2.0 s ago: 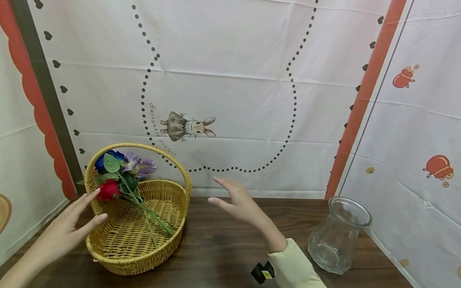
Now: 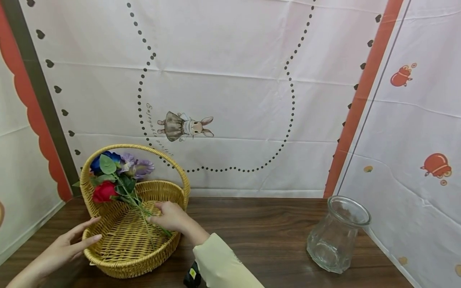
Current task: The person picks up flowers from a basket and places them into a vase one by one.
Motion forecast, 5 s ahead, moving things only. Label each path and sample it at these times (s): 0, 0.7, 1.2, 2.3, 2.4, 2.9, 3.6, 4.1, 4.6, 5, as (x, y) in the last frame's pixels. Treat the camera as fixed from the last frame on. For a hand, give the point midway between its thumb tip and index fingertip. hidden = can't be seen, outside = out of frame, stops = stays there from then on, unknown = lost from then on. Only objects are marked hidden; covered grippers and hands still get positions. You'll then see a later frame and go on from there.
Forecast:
blue rose: (108, 164) (108, 164) (105, 166) (105, 168) (104, 168) (108, 168) (113, 163) (98, 159) (106, 167) (111, 176)
right hand: (145, 212) (144, 218) (146, 219) (150, 223) (152, 222) (151, 222) (151, 218) (144, 213) (157, 221) (173, 227)

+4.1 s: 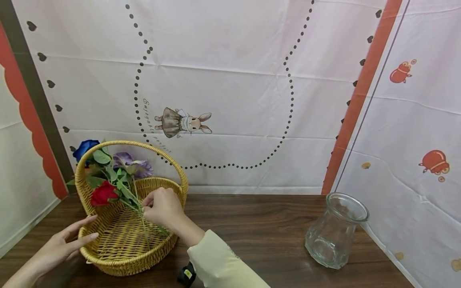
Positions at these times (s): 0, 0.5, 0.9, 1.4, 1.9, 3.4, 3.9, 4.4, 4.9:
blue rose: (94, 156) (102, 165) (107, 174) (114, 185) (130, 188) (289, 125) (349, 103) (387, 98) (386, 112)
right hand: (141, 211) (155, 219) (172, 226) (189, 233) (210, 236) (298, 206) (332, 187) (360, 178) (356, 183)

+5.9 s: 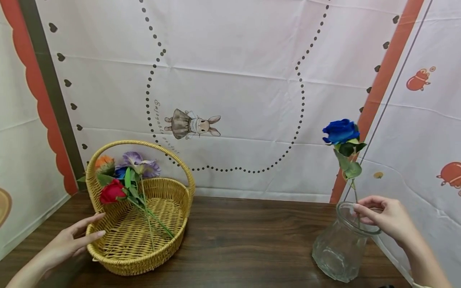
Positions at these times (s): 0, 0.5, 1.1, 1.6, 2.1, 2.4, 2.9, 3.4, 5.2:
blue rose: (346, 147) (328, 161) (337, 180) stops
right hand: (353, 209) (345, 218) (346, 212) (319, 199) (284, 194) (262, 193) (224, 196) (190, 204) (138, 230)

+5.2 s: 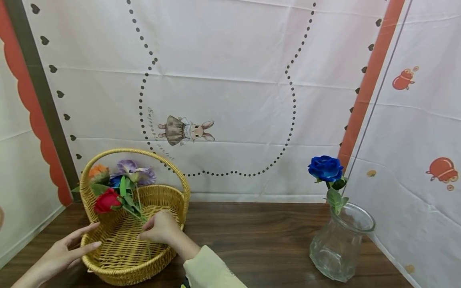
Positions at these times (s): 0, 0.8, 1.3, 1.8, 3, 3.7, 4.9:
red rose: (109, 202) (109, 202) (109, 202) (109, 202) (111, 200) (104, 181) (135, 196)
right hand: (134, 237) (141, 239) (142, 238) (146, 232) (152, 224) (152, 216) (182, 223)

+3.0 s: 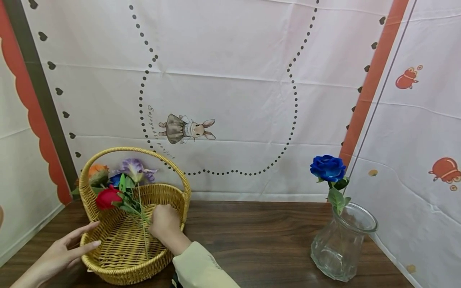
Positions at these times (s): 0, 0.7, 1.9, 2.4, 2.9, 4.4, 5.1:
red rose: (111, 199) (104, 180) (135, 195) (177, 191) (205, 189) (329, 148) (375, 138)
right hand: (152, 224) (152, 215) (183, 223) (214, 224) (236, 225) (324, 196) (358, 184)

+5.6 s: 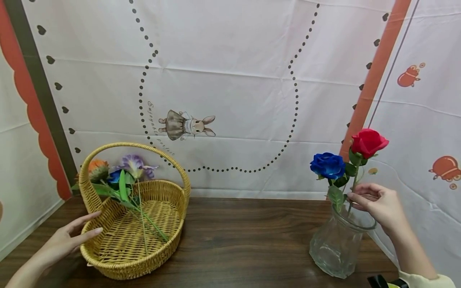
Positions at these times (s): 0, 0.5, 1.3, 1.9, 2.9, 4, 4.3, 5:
red rose: (364, 153) (349, 170) (336, 203) stops
right hand: (348, 194) (342, 208) (346, 212) (348, 211) (270, 216) (210, 212) (196, 211) (162, 216)

